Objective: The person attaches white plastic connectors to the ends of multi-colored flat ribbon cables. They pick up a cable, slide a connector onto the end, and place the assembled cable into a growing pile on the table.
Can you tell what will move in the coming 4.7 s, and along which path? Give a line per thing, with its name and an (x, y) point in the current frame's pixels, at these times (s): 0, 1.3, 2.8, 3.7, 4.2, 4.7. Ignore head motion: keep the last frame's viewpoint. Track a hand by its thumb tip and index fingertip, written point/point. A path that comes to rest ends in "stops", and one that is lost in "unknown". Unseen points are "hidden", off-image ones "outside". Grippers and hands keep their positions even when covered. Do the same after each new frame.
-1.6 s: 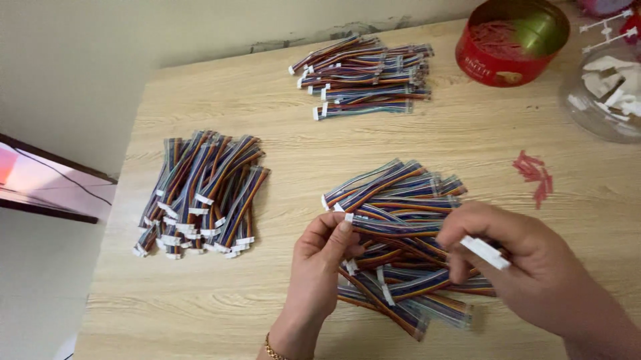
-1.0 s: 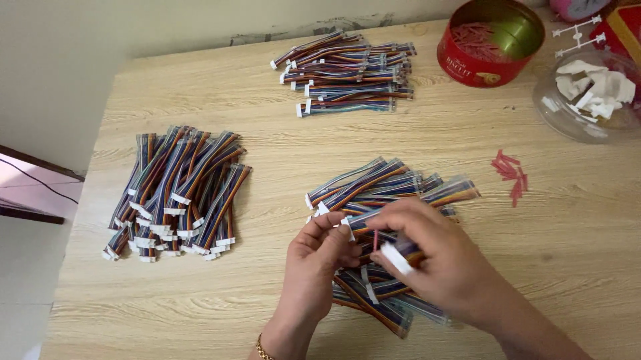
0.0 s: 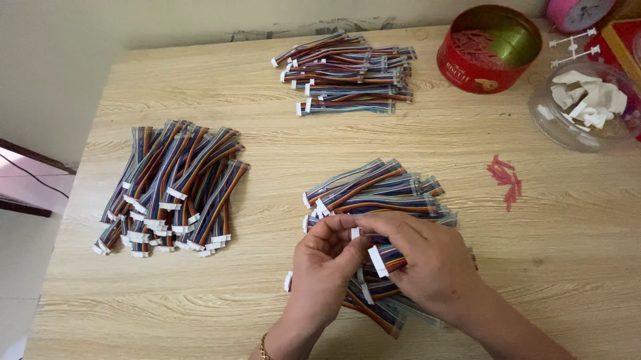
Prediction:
rainbow ribbon cable with white connector: (406, 226) (410, 221) (415, 213) (405, 224) (406, 224) (411, 231)
rainbow ribbon cable with white connector: (421, 254) (424, 250) (438, 234) (439, 237) (441, 235) (447, 249)
left hand: (363, 239)/(360, 223) (361, 240)/(351, 219) (355, 233)/(354, 220) (368, 253)/(368, 230) (363, 251)/(366, 237) (372, 270)/(376, 255)
right hand: (381, 267)/(358, 219) (385, 258)/(363, 227) (384, 248)/(395, 234) (379, 252)/(397, 243) (380, 255)/(396, 246) (384, 273)/(406, 264)

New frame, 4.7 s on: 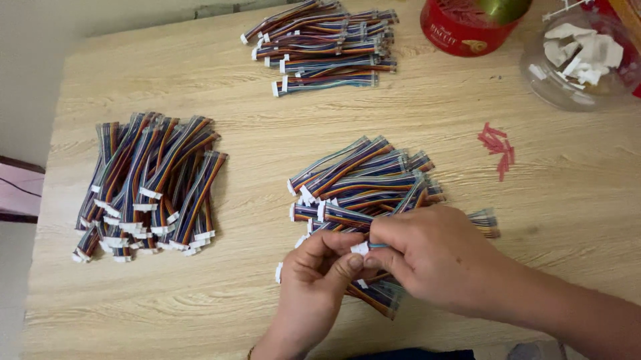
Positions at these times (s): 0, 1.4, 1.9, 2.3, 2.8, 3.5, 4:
loose pile of ribbon cables: (365, 224) (365, 224) (368, 233) (380, 232) (373, 233) (360, 244) (325, 227)
left hand: (356, 258)/(359, 242) (329, 215)/(321, 213) (304, 194)/(284, 167) (350, 180)/(350, 161) (390, 325)/(407, 282) (376, 262)/(378, 251) (348, 247)/(311, 184)
right hand: (367, 262)/(389, 250) (359, 214)/(379, 216) (415, 283)/(360, 215) (345, 236)/(355, 141) (340, 216)/(352, 143) (380, 237)/(359, 173) (288, 148)/(286, 162)

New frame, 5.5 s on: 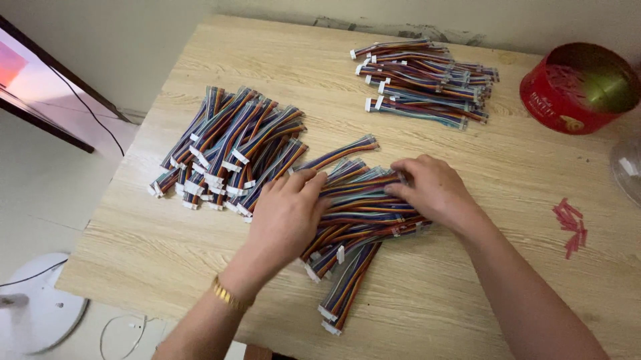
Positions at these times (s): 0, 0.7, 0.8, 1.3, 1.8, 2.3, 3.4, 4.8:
loose pile of ribbon cables: (356, 215) (357, 217) (355, 216) (353, 217) (352, 216) (351, 214) (357, 219) (333, 206)
left hand: (327, 199)/(323, 173) (306, 214)/(302, 209) (316, 219)/(306, 196) (311, 227)/(303, 201) (312, 228)/(307, 201) (306, 225)/(304, 211) (347, 275)/(343, 257) (346, 292)/(298, 236)
right hand: (387, 189)/(395, 171) (390, 180)/(388, 183) (390, 179)/(390, 172) (400, 225)/(408, 214) (378, 229)/(373, 214) (386, 218)/(378, 202) (410, 272)/(427, 232) (387, 171)/(367, 157)

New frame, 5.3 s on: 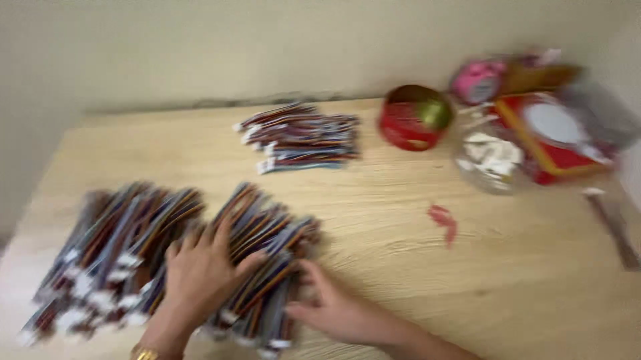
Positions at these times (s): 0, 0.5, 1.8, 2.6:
loose pile of ribbon cables: (258, 262) (210, 247) (205, 237) (186, 166)
large pile of ribbon cables: (115, 255) (115, 255) (88, 228) (85, 165)
left hand: (262, 255)/(225, 211) (242, 270)/(202, 221) (98, 253)/(65, 229) (106, 172)/(58, 155)
right hand: (290, 311)/(300, 265) (234, 214)/(250, 211) (233, 292)/(237, 224) (203, 178)/(215, 123)

